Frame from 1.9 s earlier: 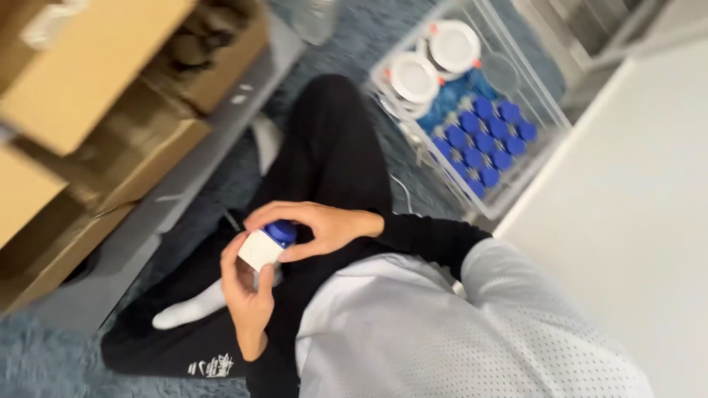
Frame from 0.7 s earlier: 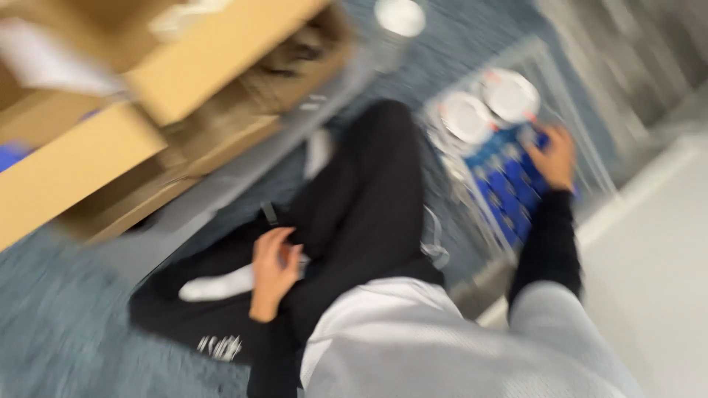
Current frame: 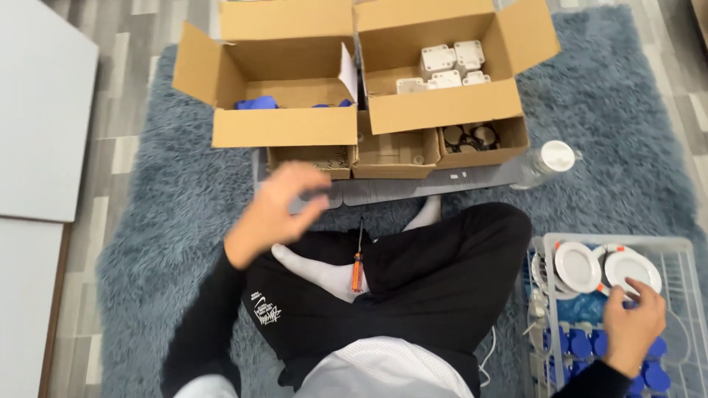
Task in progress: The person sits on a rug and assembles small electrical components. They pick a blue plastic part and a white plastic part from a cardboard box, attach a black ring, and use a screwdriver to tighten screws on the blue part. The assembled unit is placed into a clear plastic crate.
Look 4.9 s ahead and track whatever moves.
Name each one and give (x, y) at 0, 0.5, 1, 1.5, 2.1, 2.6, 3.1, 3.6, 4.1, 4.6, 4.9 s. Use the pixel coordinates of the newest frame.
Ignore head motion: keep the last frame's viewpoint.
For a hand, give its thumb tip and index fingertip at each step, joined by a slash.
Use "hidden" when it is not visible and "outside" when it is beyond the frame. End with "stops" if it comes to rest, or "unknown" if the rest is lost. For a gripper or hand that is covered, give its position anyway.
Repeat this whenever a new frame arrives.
assembled blue and white socket: (642, 344) (634, 332) stops
blue socket part with black core: hidden hidden hidden (285, 76) (304, 174) (347, 225) (369, 202) (370, 198) stops
black gasket ring: hidden hidden hidden hidden hidden hidden hidden (480, 138) (473, 184) (398, 241) (389, 235)
left hand: (323, 203)/(326, 183) (318, 83)/(300, 56) (298, 90)/(283, 84) (284, 86)/(278, 72) (319, 184)/(305, 147) (360, 245)/(347, 208) (381, 217)/(369, 187) (382, 213)/(370, 182) (388, 224)/(374, 195) (384, 249)/(390, 250) (374, 240)/(380, 241)
right hand: (620, 292)/(629, 281) (465, 212)/(470, 204) (468, 203)/(469, 202) (467, 203)/(467, 202) (504, 161)/(500, 158) (441, 122)/(467, 134) (476, 146)/(487, 135) (485, 135)/(483, 131) (498, 176)/(491, 172) (415, 222)/(408, 216) (409, 223)/(403, 210)

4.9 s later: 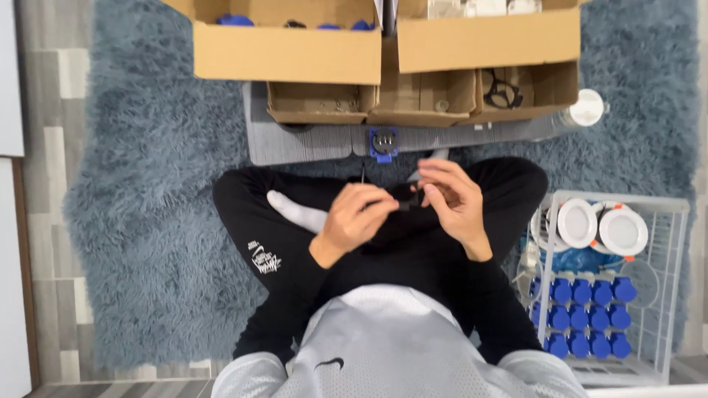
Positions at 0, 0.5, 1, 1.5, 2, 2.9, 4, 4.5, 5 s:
blue socket part with black core: (383, 145) (383, 145) (382, 146) (382, 148) (384, 150) (385, 152) (382, 148) (381, 162) (354, 214)
black gasket ring: (406, 197) (391, 171) (382, 140) (382, 143) (384, 145) (385, 151) (382, 148) (381, 161) (351, 213)
left hand: (390, 202)/(397, 204) (381, 171)/(388, 169) (371, 147)/(377, 147) (372, 150)/(379, 150) (374, 154)/(378, 153) (388, 171)/(375, 140) (387, 165)/(370, 133) (389, 179)/(370, 145) (352, 234)/(341, 198)
right hand: (427, 183)/(421, 168) (402, 167)/(400, 166) (397, 145)/(395, 144) (397, 146)/(395, 143) (395, 153)/(393, 151) (396, 160)/(395, 159) (393, 156)/(392, 156) (402, 161)/(400, 158) (439, 5)/outside

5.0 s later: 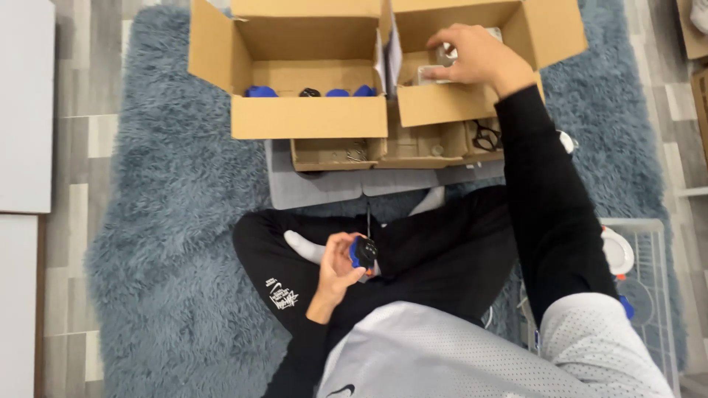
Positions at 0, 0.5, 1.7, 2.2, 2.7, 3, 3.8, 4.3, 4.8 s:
blue socket part with black core: (363, 253) (351, 247) (394, 264) (370, 262) (362, 259) stops
white plastic housing: (435, 73) (435, 63) (411, 261) (380, 251) (374, 249) (373, 251) (375, 250) (367, 246) (367, 243)
small white plug: hidden hidden hidden hidden hidden hidden hidden (391, 231) (385, 244)
left hand: (364, 273)/(351, 240) (356, 271)/(346, 233) (398, 286)/(398, 249) (379, 267)/(379, 237) (372, 261)/(372, 235) (371, 261)/(373, 237) (371, 258)/(374, 236) (364, 257)/(365, 231) (374, 255)/(368, 229)
right hand: (427, 75)/(432, 47) (445, 79)/(447, 41) (402, 283)/(396, 247) (392, 288)/(381, 236) (399, 157)/(399, 167) (392, 165)/(385, 165) (402, 166)/(394, 163) (400, 242)/(393, 232) (391, 252)/(384, 247)

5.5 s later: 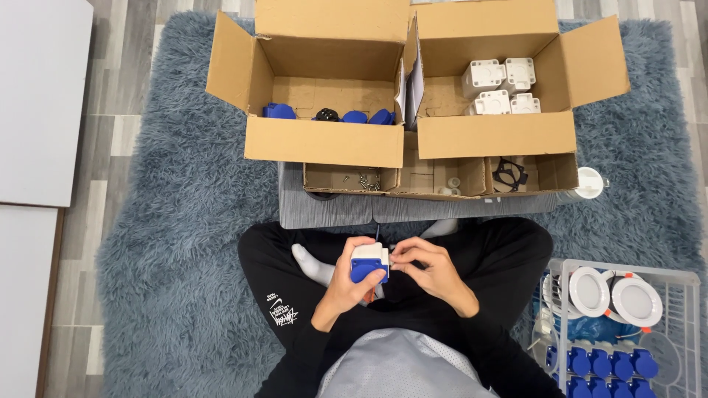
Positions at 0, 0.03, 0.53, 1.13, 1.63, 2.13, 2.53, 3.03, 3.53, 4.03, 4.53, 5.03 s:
blue socket part with black core: (368, 270) (368, 270) (390, 284) (383, 259) (394, 230) (391, 219) (394, 211) (397, 210) (399, 210) stops
white plastic housing: (371, 254) (371, 254) (388, 266) (386, 243) (395, 225) (391, 221) (393, 214) (395, 213) (396, 212) stops
orange-handled screwdriver: (370, 294) (370, 294) (370, 294) (370, 294) (371, 292) (455, 239) (473, 190) (394, 169) (469, 184) (490, 207) (491, 207) (490, 167)
small metal screw: hidden hidden hidden hidden hidden hidden hidden hidden (366, 176) (369, 211) (386, 226) (421, 195)
left hand: (385, 273)/(375, 245) (385, 274)/(375, 245) (405, 285)/(392, 250) (400, 268)/(390, 235) (409, 248)/(394, 210) (404, 235)/(386, 201) (407, 228)/(384, 192) (405, 228)/(390, 191) (376, 218)/(354, 188) (372, 219)/(369, 204) (381, 230)/(385, 221) (403, 231)/(392, 205)
right hand: (392, 264)/(391, 261) (392, 264)/(392, 260) (401, 244)/(392, 260) (388, 269)/(389, 266) (377, 291)/(370, 285) (455, 246)/(470, 218) (530, 194)/(569, 186) (406, 179)/(424, 162) (510, 183)/(541, 172) (529, 202)/(556, 188) (519, 213)/(554, 183) (503, 166)/(544, 135)

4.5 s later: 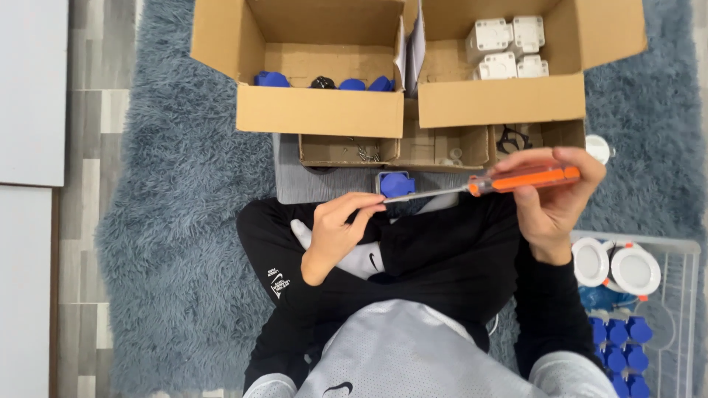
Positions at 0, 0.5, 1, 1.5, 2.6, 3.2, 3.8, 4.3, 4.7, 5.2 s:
orange-handled screwdriver: (492, 184) (492, 143) (455, 147) (447, 154) (441, 168) (440, 159) (441, 164) (433, 174) (435, 162) (439, 174)
small metal screw: (381, 202) (418, 169) (408, 177) (405, 182) hidden hidden hidden hidden hidden hidden
left hand: (376, 206)/(380, 197) (398, 206)/(387, 180) stops
right hand: (519, 188)/(558, 156) (505, 138)/(552, 103) (455, 156)/(471, 101) (415, 151)/(442, 103) (446, 165)/(421, 117) (406, 146)/(434, 103) (413, 158)/(423, 120) (442, 169)/(414, 124) (407, 155)/(420, 120) (445, 172)/(427, 120)

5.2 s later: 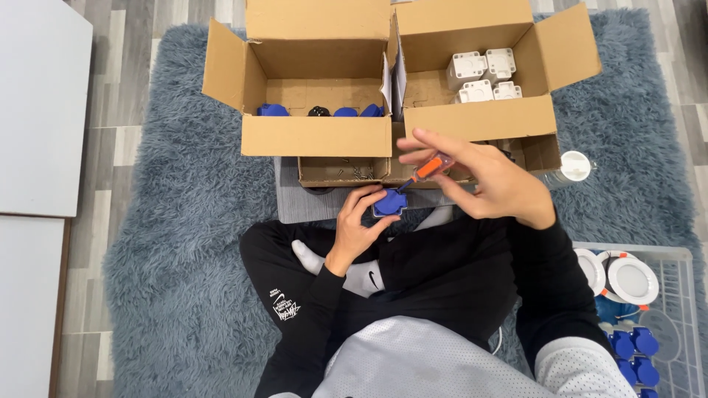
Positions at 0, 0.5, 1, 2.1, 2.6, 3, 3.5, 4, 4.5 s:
orange-handled screwdriver: (426, 170) (429, 163) (421, 166) (428, 164) (431, 166) (430, 162) (419, 156) (407, 170) (466, 215)
small metal screw: hidden hidden hidden hidden hidden hidden hidden (339, 159) (368, 213)
left hand: (399, 217)/(385, 192) (399, 218)/(387, 192) (400, 216)/(387, 192) (400, 217)/(388, 191) (400, 217)/(387, 191) (398, 215)/(386, 189) (396, 212)/(384, 187) (399, 213)/(387, 188) (375, 234)/(361, 212)
right hand: (434, 177)/(414, 130) (396, 164)/(417, 126) (423, 175)/(408, 132) (405, 165)/(411, 133) (437, 174)/(414, 131) (411, 157)/(430, 122) (424, 161)/(455, 133) (411, 174)/(431, 161) (506, 213)/(514, 203)

